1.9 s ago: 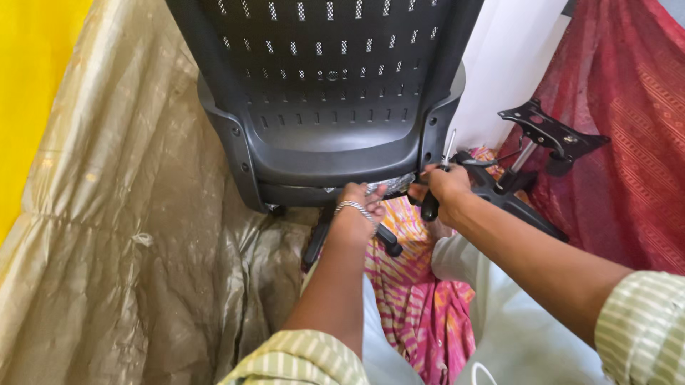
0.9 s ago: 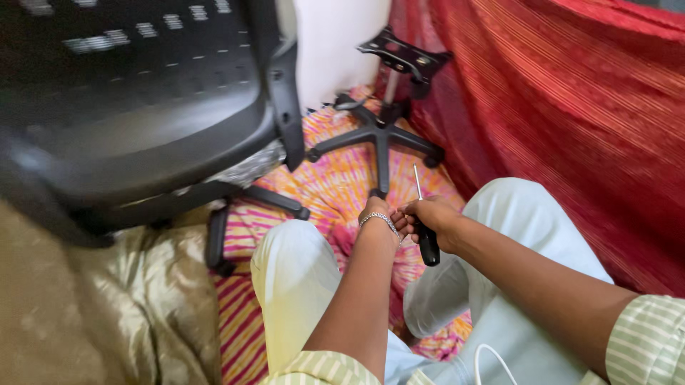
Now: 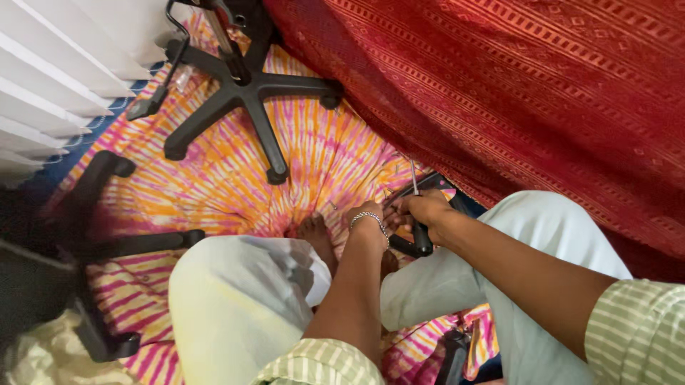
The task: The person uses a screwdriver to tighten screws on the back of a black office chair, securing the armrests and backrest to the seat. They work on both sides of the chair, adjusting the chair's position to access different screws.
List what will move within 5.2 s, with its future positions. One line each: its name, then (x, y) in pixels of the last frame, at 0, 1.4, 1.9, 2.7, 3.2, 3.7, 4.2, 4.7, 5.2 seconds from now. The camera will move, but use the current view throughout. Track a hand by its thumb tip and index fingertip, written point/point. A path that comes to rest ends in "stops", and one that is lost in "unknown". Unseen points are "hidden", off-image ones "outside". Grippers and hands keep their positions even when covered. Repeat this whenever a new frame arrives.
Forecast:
black-handled screwdriver: (420, 217) (405, 79) (413, 131) (423, 184) (427, 185) (421, 188) (418, 190) (402, 177) (379, 169)
black office chair: (48, 273) (48, 273) (48, 273) (48, 273) (48, 273) (48, 273) (48, 273) (257, 86) (250, 101)
small metal screw: hidden hidden (378, 118) (385, 163) (390, 169) (383, 165) (382, 171) (369, 156) (347, 152)
left hand: (372, 205)/(380, 206) (366, 72)/(366, 83) (372, 109)/(369, 113) (375, 160)/(377, 162) (368, 176)/(379, 175) (369, 169)/(373, 167) (365, 165)/(386, 172) (308, 141)/(324, 150) (284, 153)/(303, 165)
right hand: (401, 206)/(392, 208) (382, 72)/(384, 63) (382, 111)/(378, 118) (397, 161)/(384, 161) (398, 168)/(390, 169) (392, 167)/(388, 169) (392, 171)/(392, 171) (378, 159)/(377, 159) (354, 157)/(353, 155)

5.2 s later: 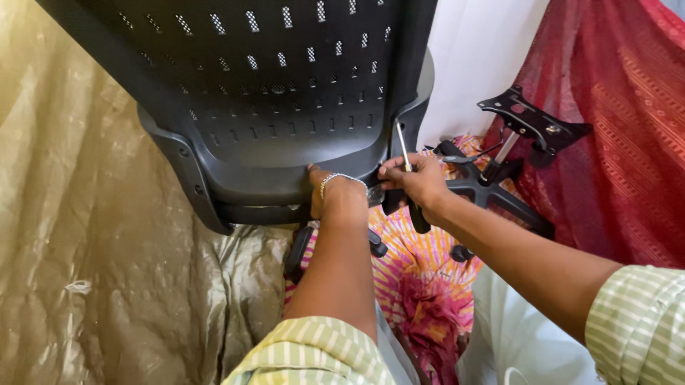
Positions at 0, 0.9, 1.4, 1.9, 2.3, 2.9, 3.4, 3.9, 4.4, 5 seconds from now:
black-handled screwdriver: (412, 186) (416, 190) (430, 183) (434, 187) (446, 196) (468, 219) (477, 215) (467, 204) (471, 196) (472, 246)
black office chair: (284, 107) (290, 109) (275, 86) (272, 84) (285, 100) (268, 98) stops
small metal screw: (380, 166) hidden hidden hidden hidden (433, 194) (440, 190) (436, 189) (432, 189) (429, 185)
left hand: (314, 163)/(333, 174) (304, 174)/(333, 192) (307, 186)/(347, 184) (317, 182)/(366, 190) (378, 183)/(364, 196) (411, 217)/(423, 165) (404, 217)/(429, 160) (408, 221)/(432, 165) (408, 221)/(433, 165) (425, 198)/(436, 179)
right hand: (387, 172)/(385, 169) (389, 182)/(394, 185) (401, 181)/(406, 186) (411, 188)/(413, 186) (420, 198)/(419, 194) (443, 194)/(446, 195) (445, 195)/(446, 193) (438, 193)/(442, 190) (436, 189)/(449, 189) (458, 239)/(451, 212)

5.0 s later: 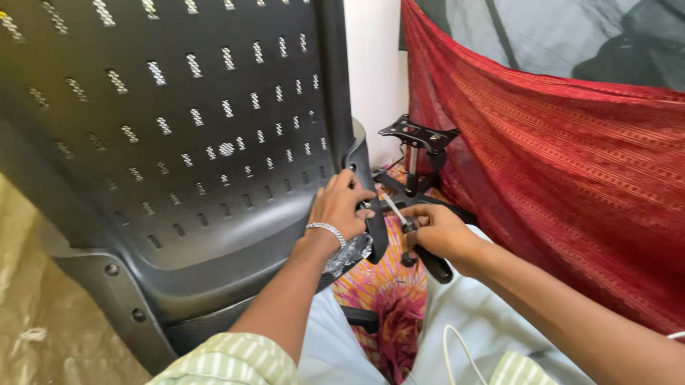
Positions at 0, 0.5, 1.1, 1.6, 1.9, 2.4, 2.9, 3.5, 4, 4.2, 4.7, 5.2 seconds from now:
black-handled screwdriver: (417, 242) (411, 251) (410, 250) (412, 246) (415, 249) (407, 230) (406, 219) (415, 213) (416, 213) (414, 216) (408, 219) (408, 220)
left hand: (369, 217)/(371, 199) (365, 200)/(368, 197) (367, 199)/(369, 195) (367, 214)/(367, 217) (401, 214)/(402, 212) (389, 217)/(398, 209) (382, 206)/(387, 203) (387, 199)/(400, 200) (395, 194)/(400, 202) (398, 200)/(404, 196) (390, 210)/(396, 199) (396, 210)/(403, 204)
right hand: (405, 240)/(392, 221) (400, 245)/(395, 232) (397, 243)/(390, 228) (405, 224)/(393, 230) (398, 232)/(404, 230) (422, 223)/(410, 230) (419, 220)/(418, 234) (427, 226)/(440, 215) (424, 226)/(435, 204) (425, 226)/(437, 232) (425, 219)/(431, 225) (417, 221)/(425, 234)

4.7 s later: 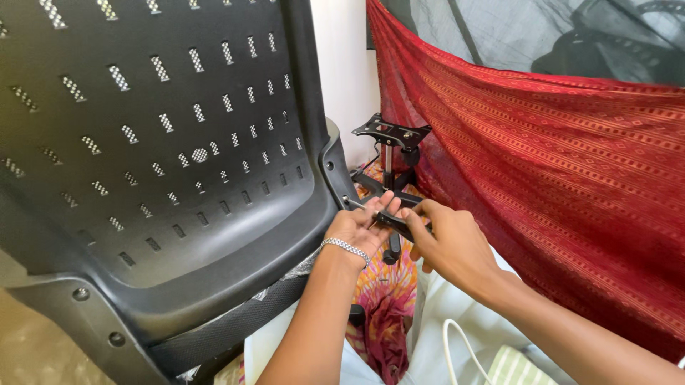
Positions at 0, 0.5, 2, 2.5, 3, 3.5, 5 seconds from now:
right hand: (407, 218)/(413, 224) (399, 221)/(408, 233) (398, 224)/(405, 233) (392, 238)/(408, 226) (385, 238)/(405, 239) (392, 227)/(403, 239) (382, 244)/(402, 210)

